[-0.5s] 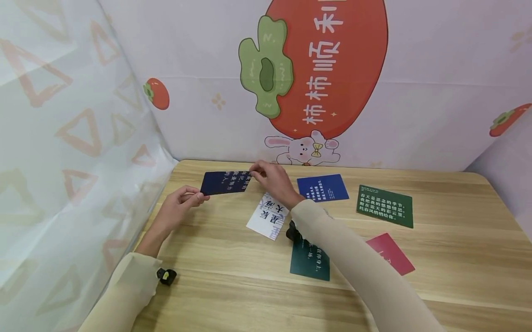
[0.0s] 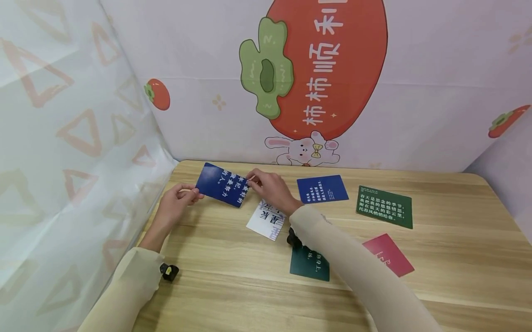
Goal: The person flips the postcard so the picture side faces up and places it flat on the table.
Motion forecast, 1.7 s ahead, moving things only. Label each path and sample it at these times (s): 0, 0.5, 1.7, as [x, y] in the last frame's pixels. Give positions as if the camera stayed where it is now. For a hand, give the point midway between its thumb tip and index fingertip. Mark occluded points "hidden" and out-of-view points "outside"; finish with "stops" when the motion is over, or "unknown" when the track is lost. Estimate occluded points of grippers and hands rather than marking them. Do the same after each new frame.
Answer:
blue postcard with white text and white back: [223, 184] [224, 190] [226, 197]
right hand: [247, 182] [246, 192] [246, 198]

